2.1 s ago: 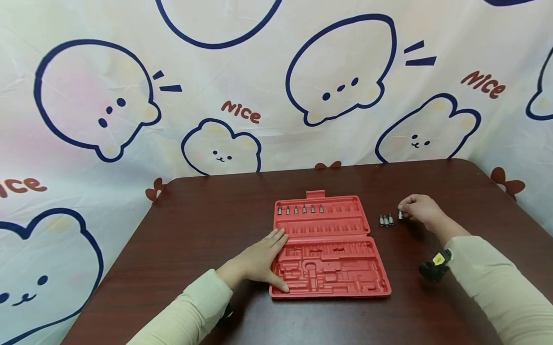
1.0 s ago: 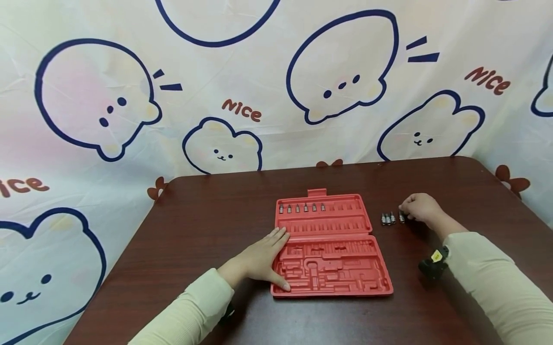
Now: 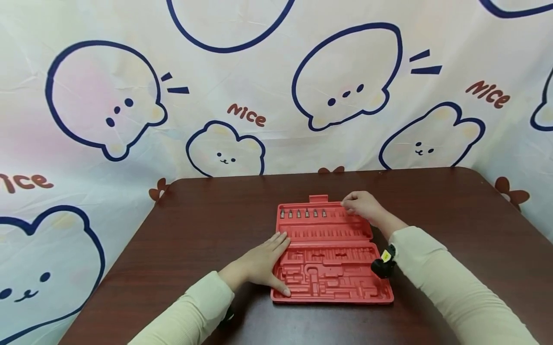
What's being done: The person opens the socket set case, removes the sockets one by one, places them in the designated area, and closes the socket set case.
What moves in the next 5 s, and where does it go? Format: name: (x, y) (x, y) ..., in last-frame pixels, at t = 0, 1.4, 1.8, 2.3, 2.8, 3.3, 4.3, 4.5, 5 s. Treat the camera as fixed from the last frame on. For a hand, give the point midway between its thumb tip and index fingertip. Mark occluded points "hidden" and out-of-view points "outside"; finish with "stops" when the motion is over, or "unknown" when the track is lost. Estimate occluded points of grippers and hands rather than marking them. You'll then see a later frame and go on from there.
small silver bit socket: (324, 213) (324, 213) (324, 212) (330, 207) (358, 209) (389, 212) (410, 226) stops
right hand: (337, 203) (317, 205) (319, 203) (326, 198) (352, 201) (382, 203) (403, 218) stops

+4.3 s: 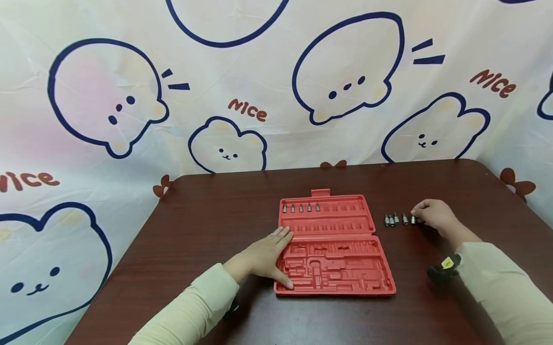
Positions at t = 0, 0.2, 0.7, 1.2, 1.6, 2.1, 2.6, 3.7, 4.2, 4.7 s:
small silver bit socket: (317, 207) (317, 207) (317, 207) (317, 207) (317, 207) (317, 207) (317, 207) (318, 207) (319, 201) (335, 199)

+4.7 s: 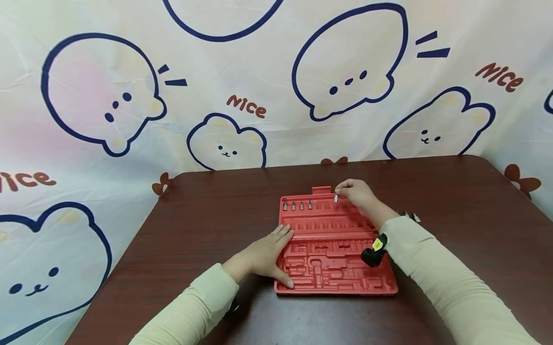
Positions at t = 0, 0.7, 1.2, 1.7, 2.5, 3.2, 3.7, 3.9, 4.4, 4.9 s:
small silver bit socket: (336, 197) (381, 202) (415, 210) (425, 217) stops
right hand: (331, 190) (376, 193) (408, 202) (416, 207) (416, 209) (395, 195) (349, 195) (334, 195) (313, 195) (303, 200)

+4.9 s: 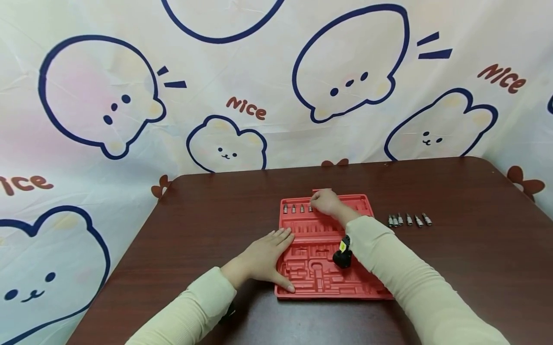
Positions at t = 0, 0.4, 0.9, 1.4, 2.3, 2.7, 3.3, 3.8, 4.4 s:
small silver bit socket: (310, 208) (311, 208) (311, 208) (311, 208) (348, 201) (389, 208) (433, 216) (439, 220) (436, 219)
right hand: (304, 203) (309, 203) (306, 200) (305, 199) (344, 191) (384, 197) (425, 207) (430, 209) (428, 212)

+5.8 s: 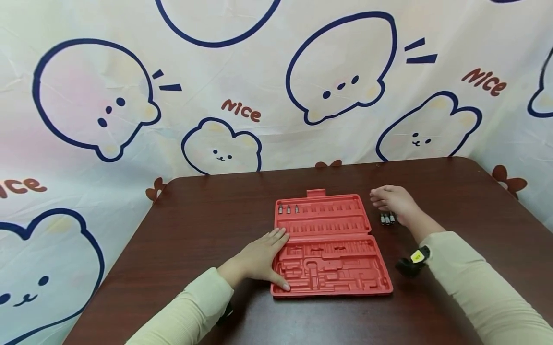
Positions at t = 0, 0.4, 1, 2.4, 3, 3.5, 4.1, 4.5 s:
small silver bit socket: (296, 209) (296, 209) (296, 209) (297, 209) (304, 195) (346, 197) (399, 203) (419, 208)
right hand: (366, 191) (329, 194) (294, 198) (290, 200) (300, 188) (342, 189) (394, 195) (414, 200)

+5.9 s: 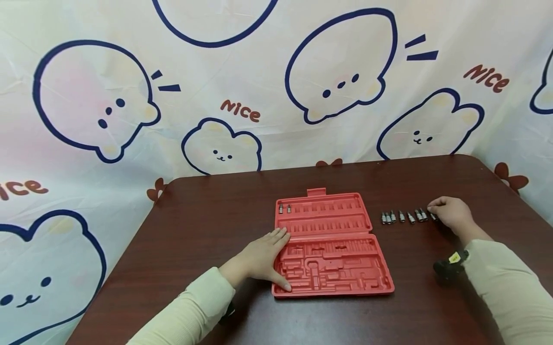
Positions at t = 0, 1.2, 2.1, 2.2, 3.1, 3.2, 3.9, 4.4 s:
right hand: (423, 207) (381, 197) (301, 196) (296, 197) (283, 205) (283, 205) (282, 201) (289, 192)

